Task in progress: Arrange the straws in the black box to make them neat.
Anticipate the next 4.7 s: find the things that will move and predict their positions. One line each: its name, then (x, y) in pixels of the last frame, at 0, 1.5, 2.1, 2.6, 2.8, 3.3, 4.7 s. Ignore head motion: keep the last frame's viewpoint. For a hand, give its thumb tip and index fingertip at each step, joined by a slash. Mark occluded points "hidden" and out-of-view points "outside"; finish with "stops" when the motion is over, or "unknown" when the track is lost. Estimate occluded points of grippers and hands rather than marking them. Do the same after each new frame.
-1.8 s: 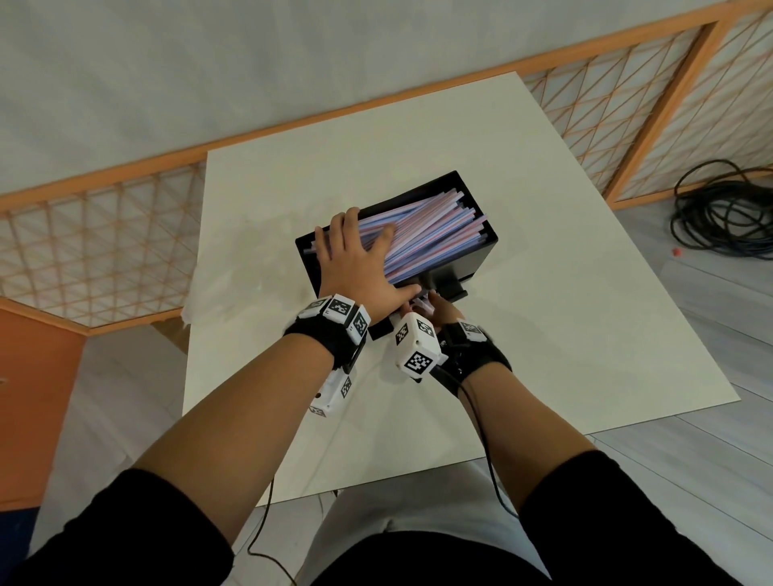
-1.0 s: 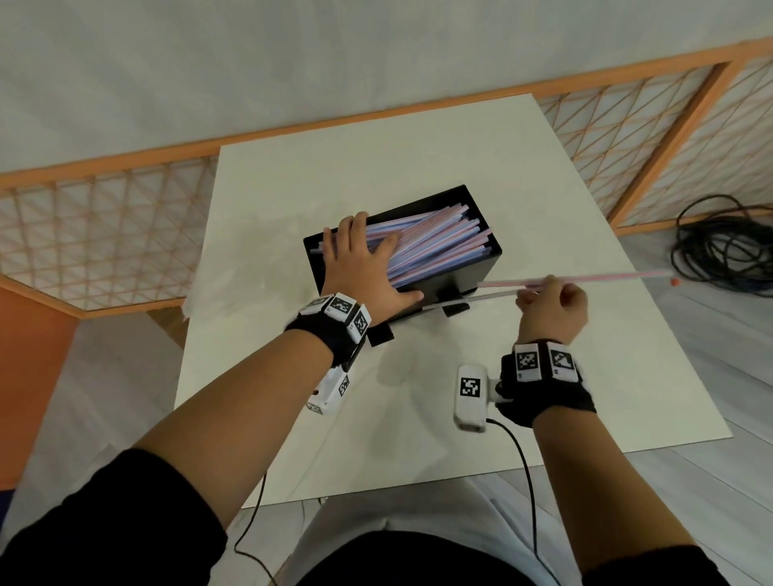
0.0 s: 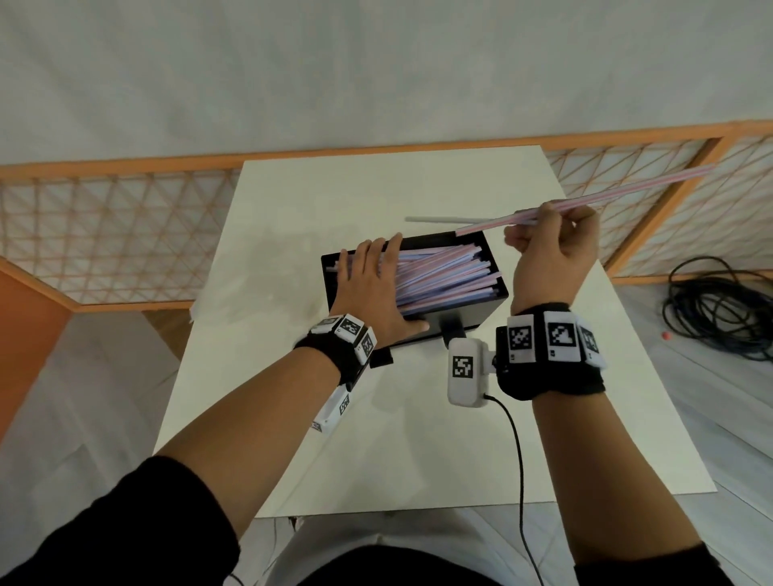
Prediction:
left hand: (429, 322)/(397, 235) (431, 307)/(404, 264) (432, 317)/(406, 248) (431, 323)/(406, 251) (432, 321)/(408, 250) (432, 320)/(407, 248) (435, 334)/(398, 263)
right hand: (549, 212)/(553, 216) (455, 254)/(431, 232) (423, 302)/(419, 257) (431, 296)/(422, 254) (437, 299)/(423, 251) (425, 287)/(427, 263) (442, 228)/(426, 270)

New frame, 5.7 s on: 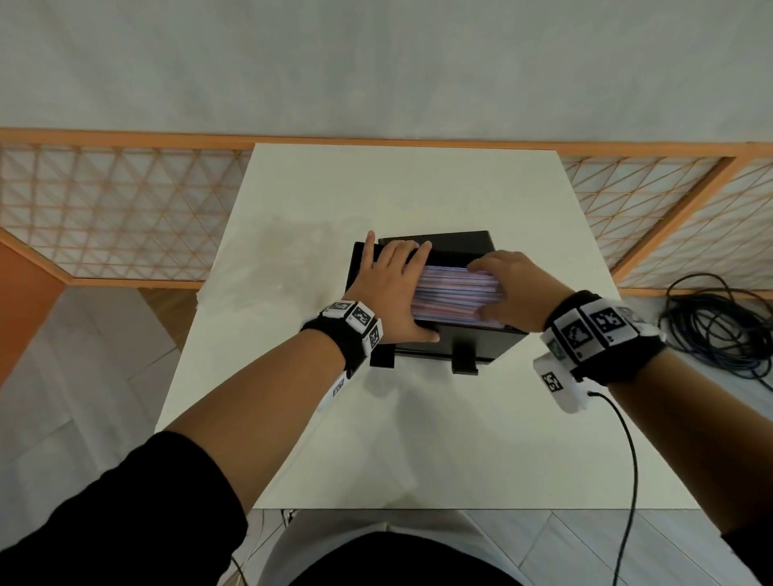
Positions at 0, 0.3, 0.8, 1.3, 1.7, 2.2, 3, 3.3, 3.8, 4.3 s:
bundle of pink and blue straws: (442, 294) (437, 304) (439, 301) (436, 302) (436, 310) (437, 298) (443, 287) (447, 284) (442, 286) (438, 295)
left hand: (439, 336)/(424, 243) (440, 348)/(423, 253) (437, 351)/(420, 260) (438, 350)/(421, 260) (439, 351)/(420, 262) (439, 345)/(421, 259) (437, 343)/(421, 262) (439, 345)/(420, 262) (437, 344)/(421, 261) (437, 334)/(423, 248)
right hand: (477, 311)/(469, 265) (452, 331)/(451, 276) (461, 318)/(455, 271) (451, 321)/(444, 271) (440, 334)/(441, 271) (442, 322)/(445, 270) (417, 324)/(420, 306) (410, 321)/(415, 308) (410, 323)/(415, 325) (457, 300)/(449, 268)

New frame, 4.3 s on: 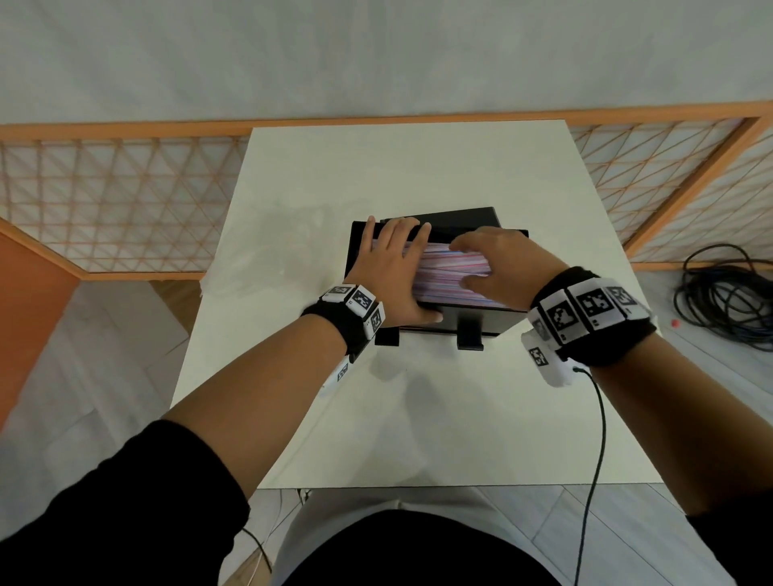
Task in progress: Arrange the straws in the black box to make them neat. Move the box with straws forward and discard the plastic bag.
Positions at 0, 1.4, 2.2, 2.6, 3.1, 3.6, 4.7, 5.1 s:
black box: (437, 279) (436, 280) (425, 260) (406, 264) (422, 272) (429, 279) (470, 277) (444, 284)
bundle of pink and blue straws: (440, 273) (440, 271) (422, 257) (405, 259) (422, 264) (425, 270) (467, 274) (442, 280)
flat black lid: (442, 219) (442, 219) (442, 219) (442, 219) (442, 219) (442, 219) (431, 227) (429, 229)
left hand: (441, 314)/(423, 226) (450, 312)/(424, 223) (289, 239)/(352, 249) (283, 215)/(357, 230) (302, 217)/(370, 237) (351, 217)/(348, 227) unknown
right hand: (459, 278)/(450, 245) (462, 282)/(473, 234) (500, 171)/(487, 184) (516, 190)/(476, 215) (504, 202)/(482, 219) (488, 242)/(484, 224) (558, 268)/(551, 214) (534, 284)/(535, 226)

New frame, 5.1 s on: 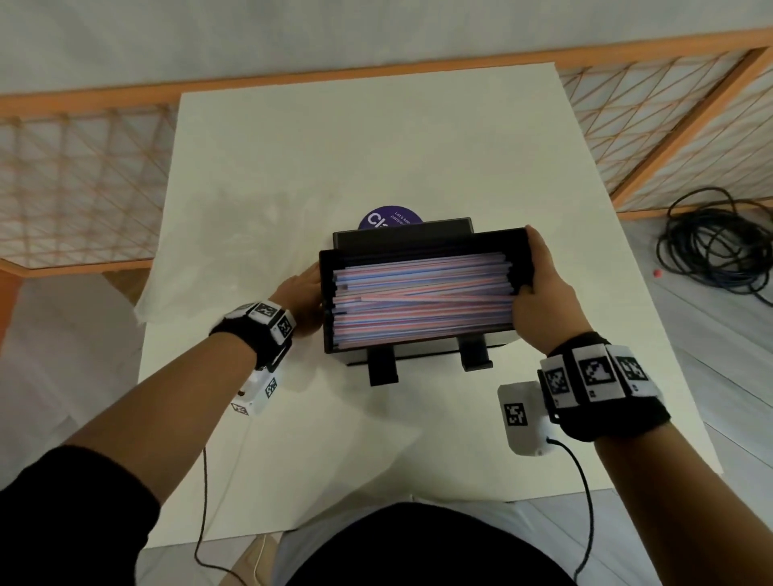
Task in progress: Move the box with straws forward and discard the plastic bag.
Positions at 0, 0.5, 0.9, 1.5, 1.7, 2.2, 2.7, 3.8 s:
black box: (425, 296) (416, 311) stops
bundle of pink and blue straws: (423, 298) (405, 310) (383, 314) stops
flat black lid: (403, 230) (395, 237) (387, 244) (387, 244) hidden hidden hidden hidden
clear plastic bag: (227, 239) (227, 239) (227, 239) (313, 195) (366, 162) (374, 284) (439, 299) hidden
right hand: (530, 295)/(529, 223) (426, 317)/(412, 304) (387, 360)/(383, 286) (371, 344)/(385, 257) (318, 315)/(371, 160) (387, 282)/(363, 262) (417, 344)/(392, 239) unknown

